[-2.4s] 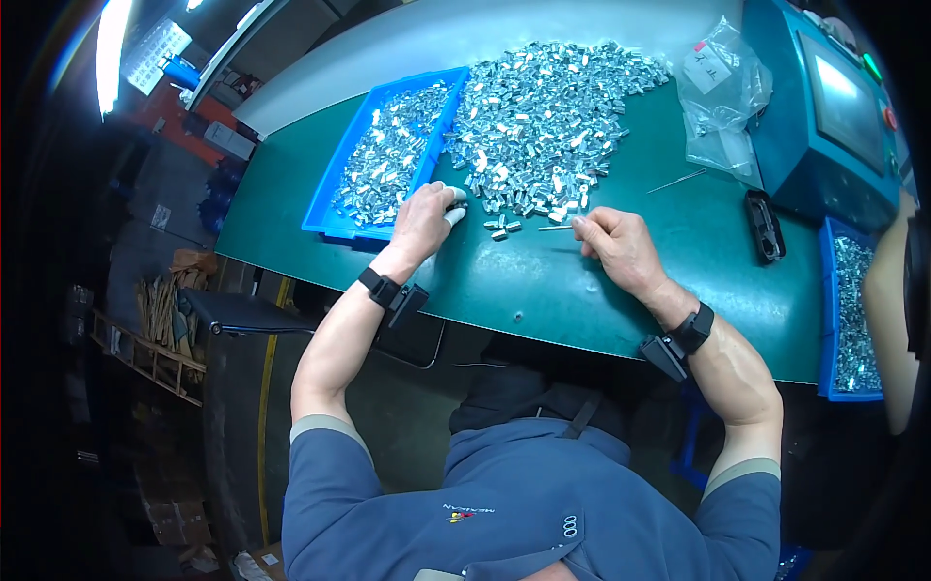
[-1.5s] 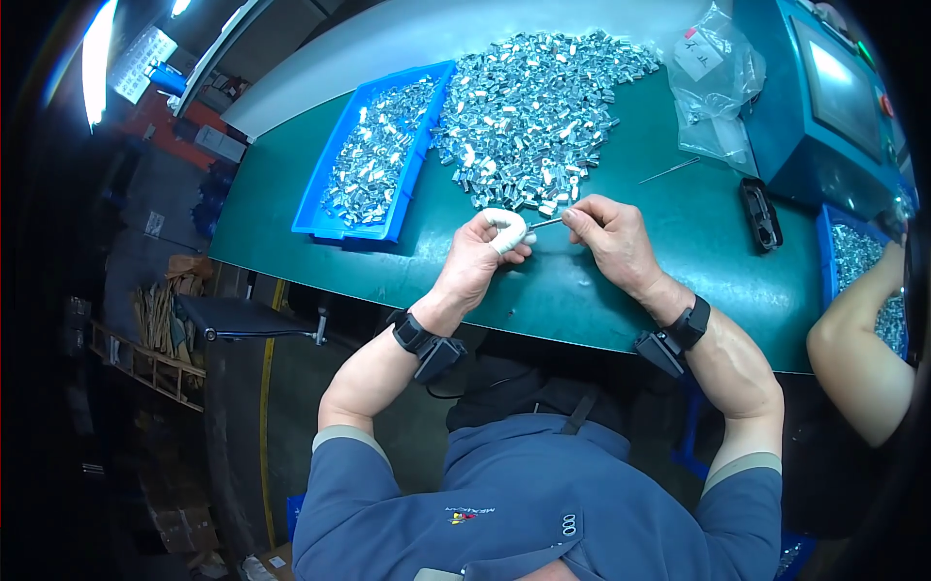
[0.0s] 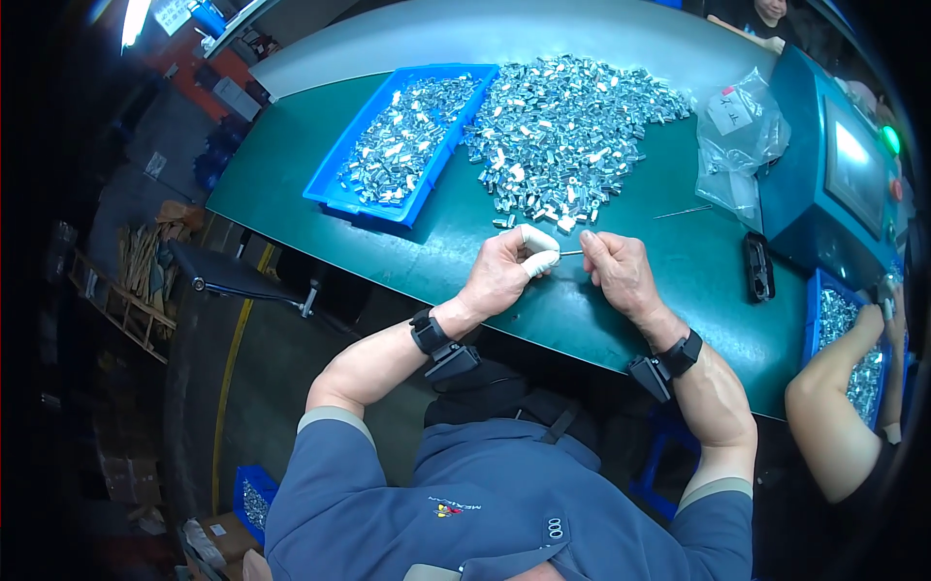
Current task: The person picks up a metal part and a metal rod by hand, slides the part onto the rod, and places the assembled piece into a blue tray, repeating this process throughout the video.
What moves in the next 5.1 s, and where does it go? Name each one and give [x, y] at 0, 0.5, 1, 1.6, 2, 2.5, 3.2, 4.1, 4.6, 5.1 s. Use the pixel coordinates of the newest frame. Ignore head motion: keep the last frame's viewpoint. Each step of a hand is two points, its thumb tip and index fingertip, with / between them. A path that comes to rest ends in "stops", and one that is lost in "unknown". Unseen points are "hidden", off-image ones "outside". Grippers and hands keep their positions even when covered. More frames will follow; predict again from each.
thin metal rod: [572, 253] [587, 227] [559, 236] [559, 260] [544, 273] [544, 285] [564, 253] stops
small metal sleeve: hidden hidden [527, 230] [548, 260] [534, 270] [534, 285] [475, 235] hidden hidden hidden
small metal sleeve: hidden hidden hidden hidden hidden hidden hidden [532, 241] [547, 254] [552, 248]
left hand: [552, 255]/[554, 251] [431, 180]/[424, 157] [517, 244]/[517, 233] [544, 265]/[544, 256] [535, 277]/[532, 267] [534, 291]/[528, 282] [474, 239]/[469, 231] [526, 250]/[527, 234] [547, 264]/[551, 251] [556, 256]/[562, 242]
right hand: [583, 235]/[586, 267] [608, 214]/[604, 248] [581, 239]/[582, 250] [570, 250]/[574, 270] [554, 269]/[558, 281] [551, 285]/[558, 286] [585, 251]/[585, 266] [585, 244]/[584, 255] [579, 250]/[580, 266] [580, 243]/[575, 270]

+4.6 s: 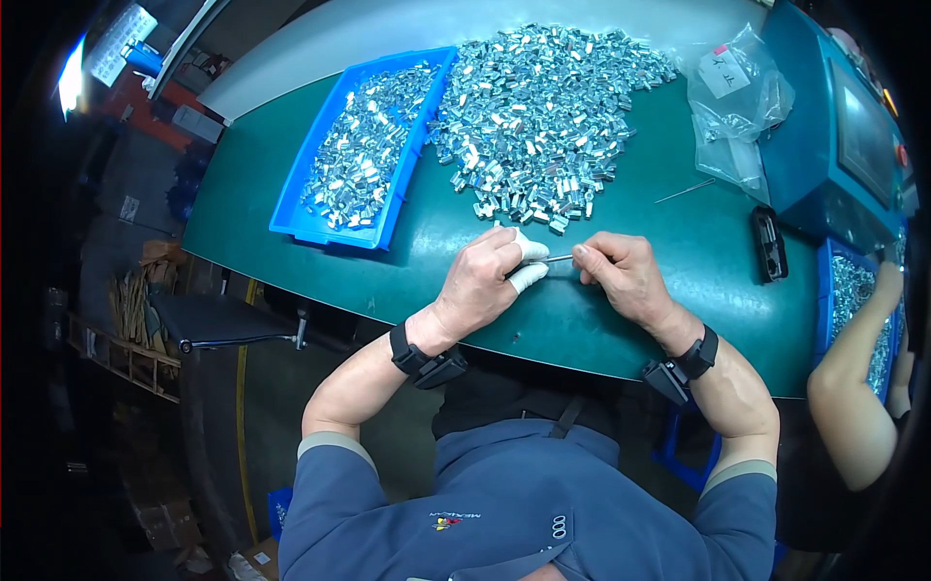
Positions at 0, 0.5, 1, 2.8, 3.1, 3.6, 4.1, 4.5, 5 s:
thin metal rod: [559, 259] [555, 255] [569, 219] [558, 257] [566, 228] [562, 228] [546, 245] [549, 250] [549, 261]
small metal sleeve: hidden hidden hidden [544, 254] [438, 196] hidden hidden hidden hidden
small metal sleeve: hidden hidden hidden [470, 222] [470, 222] [466, 227] [515, 246] [523, 248] [538, 261]
left hand: [542, 271]/[544, 256] [551, 264]/[555, 248] [391, 164]/[387, 144] [546, 256]/[541, 245] [436, 199]/[432, 192] [457, 235]/[462, 217] [511, 257]/[513, 241] [521, 257]/[524, 243] [537, 269]/[539, 257]
right hand: [575, 251]/[577, 267] [576, 245]/[573, 272] [596, 220]/[589, 245] [567, 252]/[567, 281] [588, 229]/[584, 262] [586, 228]/[582, 258] [572, 248]/[568, 250] [571, 250]/[570, 260] [564, 254]/[565, 279]

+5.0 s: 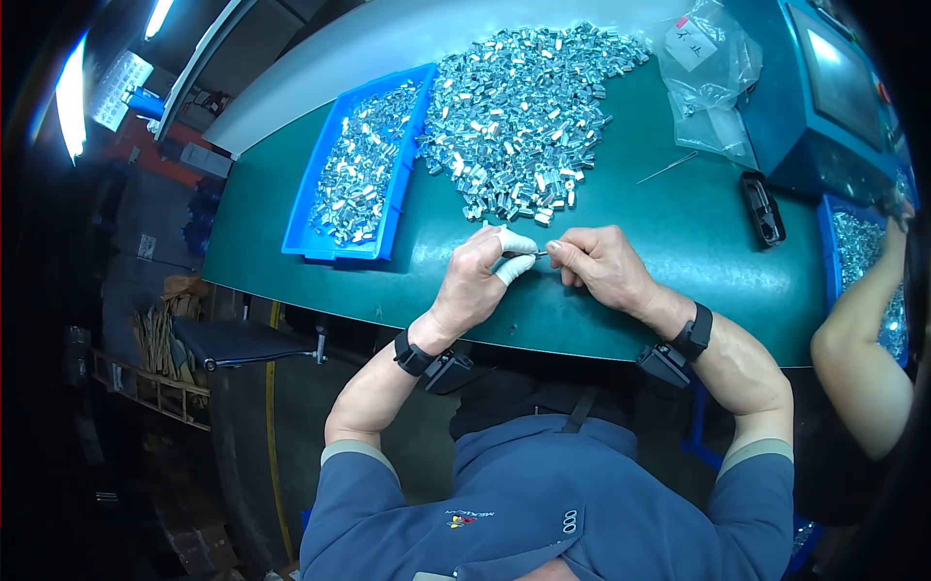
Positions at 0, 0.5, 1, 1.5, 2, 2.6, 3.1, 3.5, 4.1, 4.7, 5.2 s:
thin metal rod: [540, 253] [549, 224] [543, 228] [538, 237] [544, 250] [542, 250] [552, 223] [543, 233] [531, 247] [540, 249] [554, 214]
small metal sleeve: hidden hidden [475, 228] [512, 240] [536, 251] [532, 251] hidden hidden hidden hidden hidden
small metal sleeve: [488, 241] [488, 241] [488, 241] [488, 241] [488, 241] [488, 241] [488, 241] [488, 250] [507, 251] [528, 251] [425, 196]
left hand: [529, 262]/[529, 250] [379, 192]/[371, 178] [473, 237]/[471, 222] [512, 252]/[515, 237] [534, 260]/[539, 248] [533, 260]/[536, 247] [373, 203]/[368, 186] [487, 260]/[486, 244] [510, 257]/[505, 244] [527, 256]/[524, 245] [421, 204]/[413, 193]
right hand: [551, 244]/[558, 269] [571, 215]/[575, 246] [566, 223]/[567, 246] [561, 232]/[563, 249] [551, 242]/[559, 269] [553, 239]/[565, 256] [574, 206]/[581, 240] [562, 225]/[568, 245] [554, 242]/[562, 252] [553, 235]/[562, 261] [575, 203]/[579, 236]

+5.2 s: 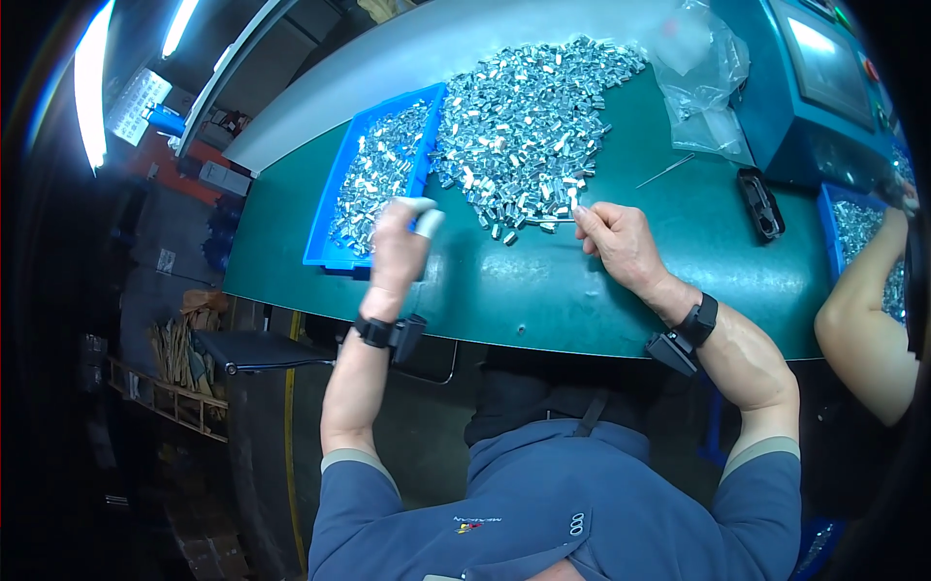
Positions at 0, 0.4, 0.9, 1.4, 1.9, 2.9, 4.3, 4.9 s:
thin metal rod: [556, 221] [540, 233] [548, 238] [544, 248] [550, 225] [548, 244] [547, 245] [551, 223]
small metal sleeve: [496, 231] [495, 233] [528, 238] [531, 249] [452, 212] hidden hidden hidden
small metal sleeve: [509, 237] [509, 237] [509, 237] [509, 237] [509, 237] [537, 246] [539, 248] hidden
left hand: [431, 217]/[423, 206] [492, 241]/[487, 233] [527, 250]/[522, 238] [524, 254]/[520, 245] [448, 227]/[447, 205] [534, 253]/[534, 244] [538, 253]/[536, 245] [385, 200]/[378, 195]
right hand: [574, 209]/[581, 241] [564, 226]/[570, 244] [564, 228]/[568, 248] [555, 236]/[564, 265] [571, 215]/[574, 243] [557, 237]/[565, 259] [556, 236]/[564, 261] [571, 209]/[577, 244]

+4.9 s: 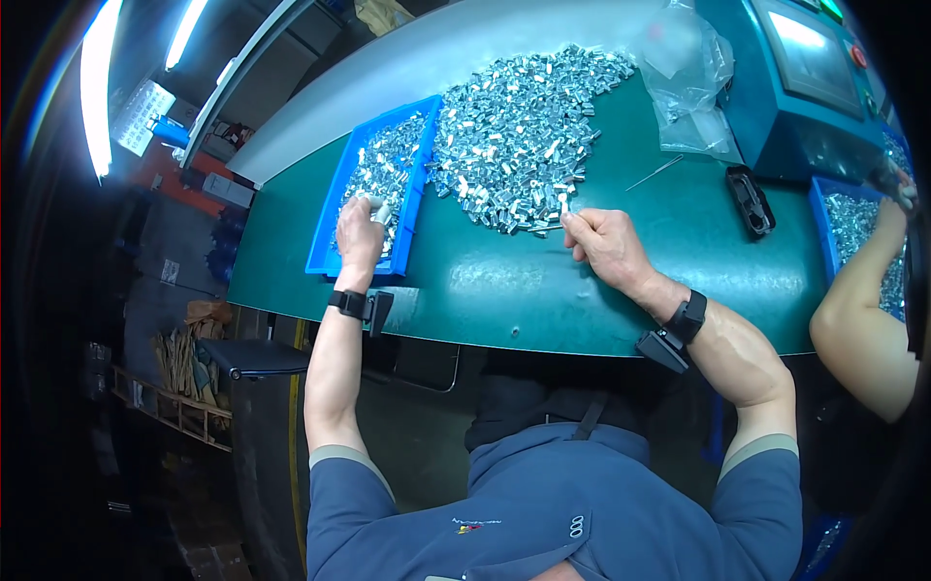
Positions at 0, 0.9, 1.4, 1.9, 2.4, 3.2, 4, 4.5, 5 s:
thin metal rod: [545, 228] [537, 250] [535, 263] [536, 258] [531, 268] [530, 282] [554, 288] [551, 292] [557, 244]
small metal sleeve: hidden [497, 258] [525, 268] [521, 264] [517, 274] [521, 284] [537, 287] [538, 293] [505, 275]
left hand: [388, 209]/[381, 205] [501, 266]/[497, 253] [530, 277]/[526, 264] [524, 272]/[519, 264] [520, 282]/[515, 275] [528, 290]/[521, 282] [544, 293]/[533, 285] [541, 298]/[532, 289] [508, 279]/[500, 272]
right hand: [564, 215]/[572, 248] [552, 238]/[561, 263] [548, 254]/[562, 269] [549, 250]/[556, 257] [538, 258]/[551, 273] [535, 284]/[544, 282] [559, 284]/[569, 286] [559, 285]/[563, 287] [572, 225]/[583, 252]

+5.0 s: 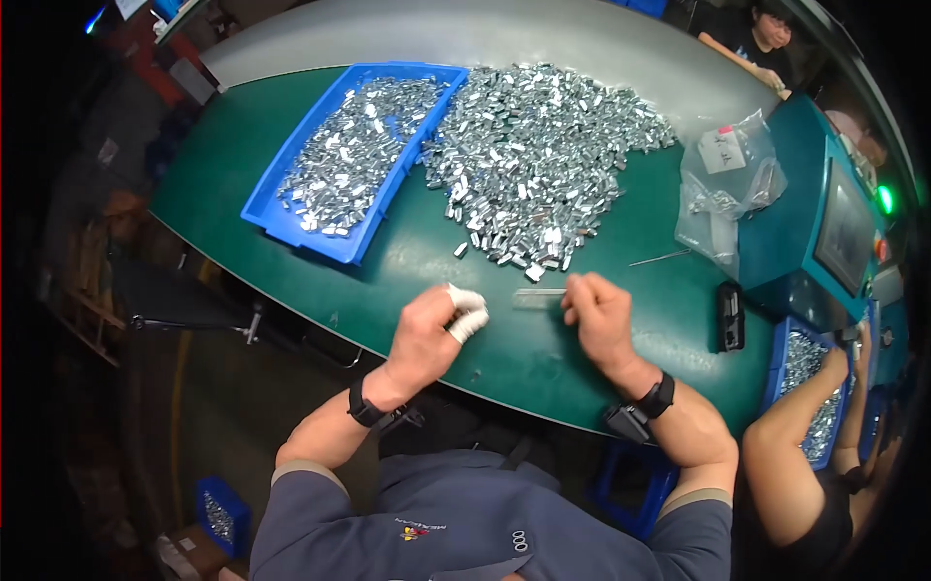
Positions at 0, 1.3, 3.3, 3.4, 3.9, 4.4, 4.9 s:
thin metal rod: [543, 292] [516, 291] [520, 308] [517, 301] [525, 277] [522, 277] [520, 285]
small metal sleeve: [461, 250] [459, 261] [500, 306] [489, 297] hidden hidden hidden
small metal sleeve: hidden hidden hidden hidden hidden [439, 208] [493, 280]
left hand: [480, 313]/[475, 304] [461, 264]/[461, 250] [491, 295]/[498, 295] [481, 290]/[488, 291] [355, 180]/[350, 164] [430, 214]/[428, 205] [493, 288]/[493, 276]
right hand: [567, 281]/[565, 309] [541, 284]/[540, 297] [544, 311]/[544, 313] [545, 309]/[544, 310] [548, 289]/[545, 294] stops

